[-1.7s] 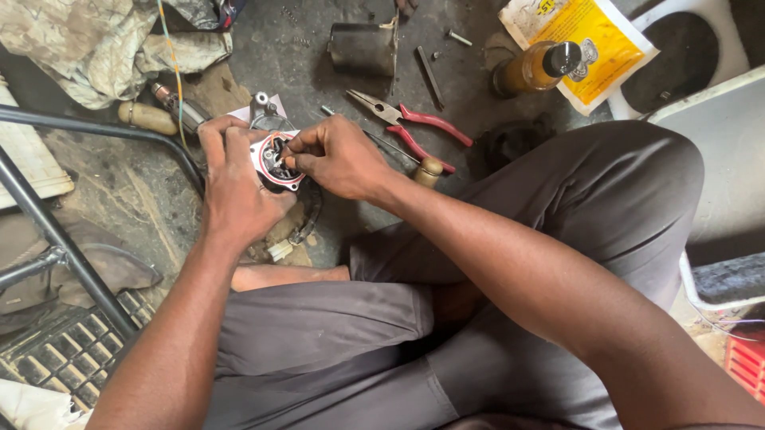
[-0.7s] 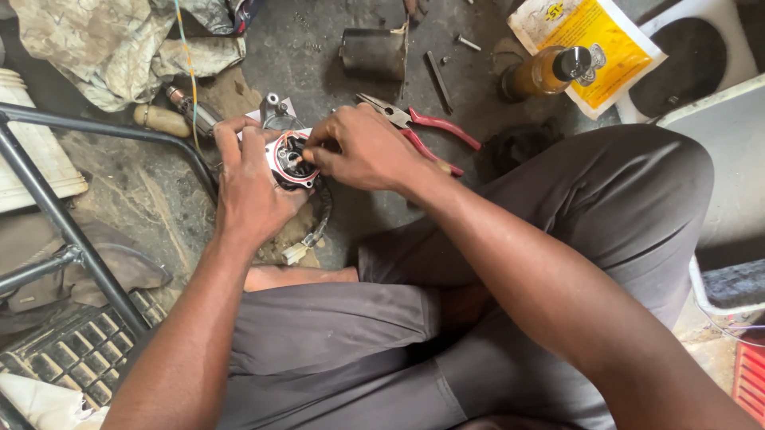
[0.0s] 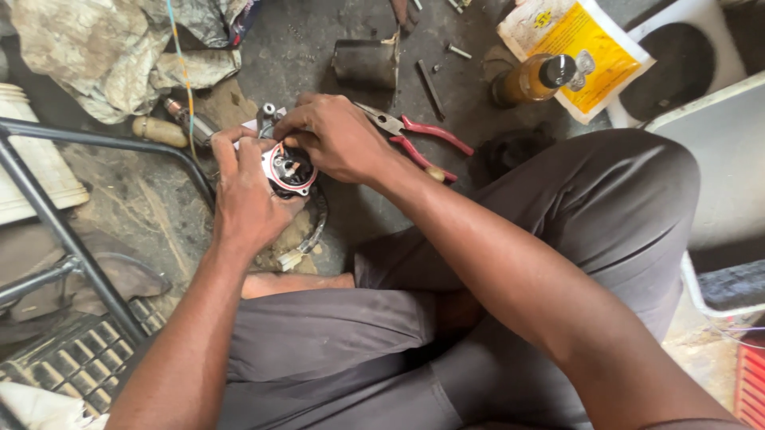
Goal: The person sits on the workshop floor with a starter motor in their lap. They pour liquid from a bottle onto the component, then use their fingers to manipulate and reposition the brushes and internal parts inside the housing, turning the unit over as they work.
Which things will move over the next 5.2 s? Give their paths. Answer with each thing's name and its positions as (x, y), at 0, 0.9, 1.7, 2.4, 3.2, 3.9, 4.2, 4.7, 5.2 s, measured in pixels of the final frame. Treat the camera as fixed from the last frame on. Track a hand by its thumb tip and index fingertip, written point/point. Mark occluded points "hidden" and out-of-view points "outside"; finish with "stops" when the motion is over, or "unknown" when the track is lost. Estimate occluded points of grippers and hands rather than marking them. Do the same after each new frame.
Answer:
right hand: (286, 143)/(274, 131) (309, 162)/(301, 153) (299, 167)/(303, 153) (296, 167)/(301, 154) (300, 169)/(296, 154) (299, 168)/(292, 138) (299, 169)/(294, 148) (301, 170)/(295, 157) (296, 167)/(299, 151)

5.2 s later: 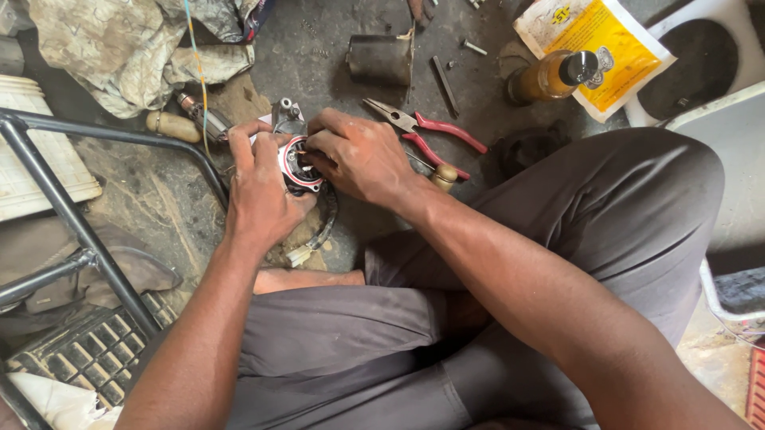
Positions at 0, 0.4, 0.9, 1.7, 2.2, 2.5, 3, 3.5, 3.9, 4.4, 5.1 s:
starter motor brush housing with red seal: (300, 161) (301, 161) (305, 158) (334, 155) (341, 156) (340, 159) (354, 155) (354, 158) (357, 155) stops
brown folded sandpaper strip: (417, 10) (417, 10) (417, 10) (417, 10) (417, 10) (417, 10) (417, 10) outside (336, 160) (330, 162) (336, 158)
left hand: (310, 190)/(283, 141) (310, 191)/(284, 140) (313, 187)/(285, 139) (344, 180)/(309, 140) (346, 173)/(329, 136) (344, 158)/(339, 138) (356, 154)/(354, 138) (361, 164)/(358, 147) (358, 154)/(356, 139) stops
right hand: (308, 163)/(312, 147) (312, 162)/(306, 146) (326, 142)/(320, 123) (346, 165)/(340, 140) (349, 146)/(351, 130) (355, 147)/(353, 137) (428, 4)/outside outside (373, 138)/(380, 132) stops

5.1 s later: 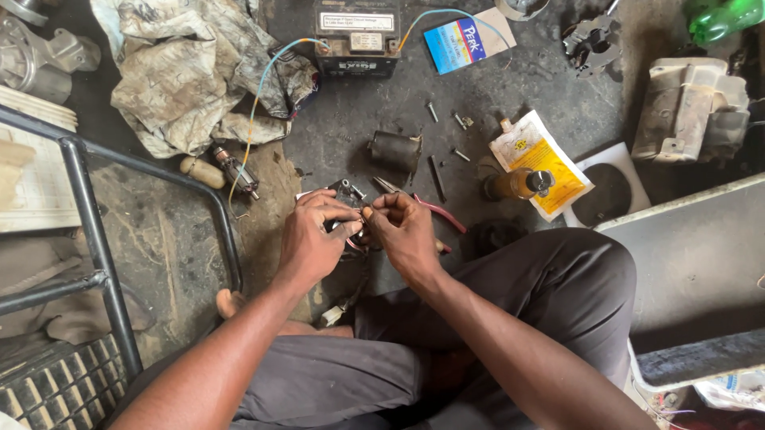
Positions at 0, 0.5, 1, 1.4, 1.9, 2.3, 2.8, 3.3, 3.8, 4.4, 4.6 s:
starter motor brush housing with red seal: (354, 225) (352, 227) (346, 224) (342, 223) (370, 254) (468, 328) (438, 339) (434, 350) stops
brown folded sandpaper strip: (369, 223) (365, 231) (367, 226) (373, 220) (477, 214) (548, 290) (466, 295) (462, 310) (460, 315) (485, 362) hidden
left hand: (357, 225)/(356, 214) (354, 228)/(353, 217) (352, 226)/(352, 210) (343, 228)/(320, 190) (365, 254)/(361, 199) (456, 325)/(448, 272) (433, 344)/(431, 293) (436, 354)/(425, 329) (439, 359)/(431, 349) (427, 358)/(419, 344) (427, 361)/(420, 346)
right hand: (369, 211)/(374, 209) (366, 220)/(371, 218) (369, 210)/(374, 209) (371, 204)/(377, 203) (484, 190)/(485, 182) (549, 265)/(554, 255) (464, 288)/(471, 284) (465, 308)/(474, 305) (461, 314)/(470, 311) (453, 379)/(458, 352) (441, 371)/(436, 348)

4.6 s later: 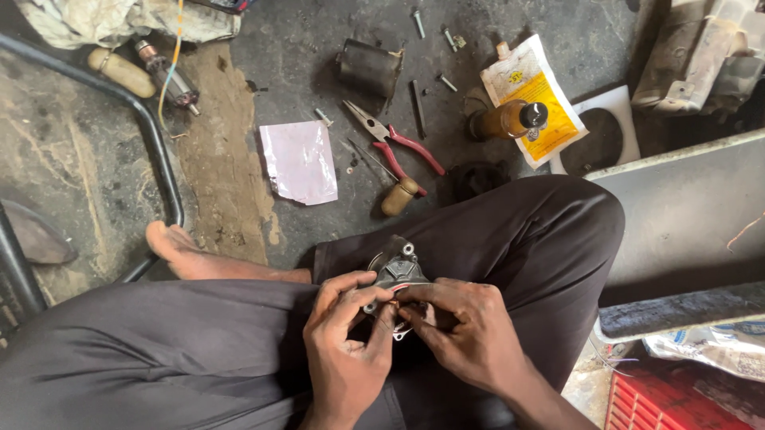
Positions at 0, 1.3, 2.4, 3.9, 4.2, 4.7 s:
brown folded sandpaper strip: hidden hidden (408, 290) (408, 277) (410, 279) (429, 278)
left hand: (391, 307)/(385, 291) (392, 299)/(384, 283) (389, 297)/(385, 281) (392, 294)/(387, 278) (393, 292)/(387, 276) (395, 290)/(394, 277)
right hand: (406, 317)/(402, 293) (410, 301)/(398, 279) (402, 285)/(404, 286) (407, 277)/(413, 284) (407, 277)/(412, 281) (431, 273)/(430, 269)

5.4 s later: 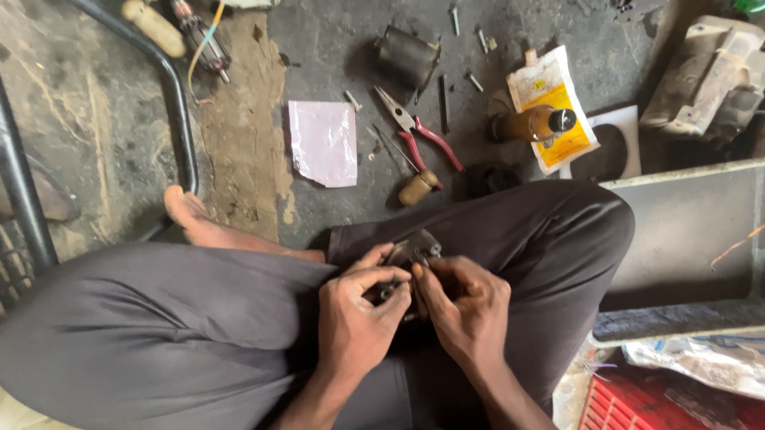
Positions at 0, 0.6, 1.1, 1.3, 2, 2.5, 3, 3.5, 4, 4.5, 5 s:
brown folded sandpaper strip: (421, 272) (438, 271) (424, 275) (424, 276) (422, 271) (422, 270) (422, 268) (428, 274) (428, 271) (463, 274) (464, 282)
left hand: (405, 289)/(404, 273) (406, 279)/(402, 269) (404, 277)/(400, 266) (408, 280)/(403, 268) (407, 279)/(403, 268) (408, 277)/(403, 266) (406, 277)/(402, 265) (412, 270)/(406, 261) (413, 276)/(408, 263) (411, 269)/(410, 260) (407, 272)/(407, 262)
right hand: (421, 270)/(426, 269) (449, 264)/(450, 256) (426, 271)/(428, 264) (423, 271)/(427, 265) (426, 265)/(429, 263) (424, 266)/(428, 268) (426, 267)/(430, 266) (430, 264)/(433, 260) (434, 257)/(436, 257) (467, 262)/(467, 254) (471, 273)/(468, 255)

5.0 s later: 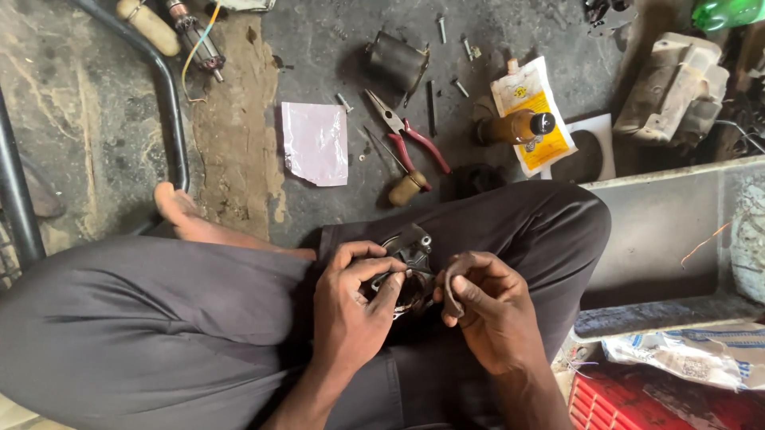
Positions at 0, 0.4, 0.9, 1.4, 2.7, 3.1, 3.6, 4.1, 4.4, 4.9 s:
brown folded sandpaper strip: (452, 285) (433, 285) (421, 281) (412, 284) (405, 302) (411, 299) (407, 290) (410, 299) (407, 297) (411, 290)
right hand: (459, 276)/(456, 259) (450, 285)/(452, 278) (432, 286)/(441, 258) (417, 280)/(415, 260) (407, 276)/(413, 277) (414, 272)/(419, 270) (411, 269)/(418, 270) (413, 269)/(415, 270) (415, 265)/(420, 267) (417, 259)/(426, 260)

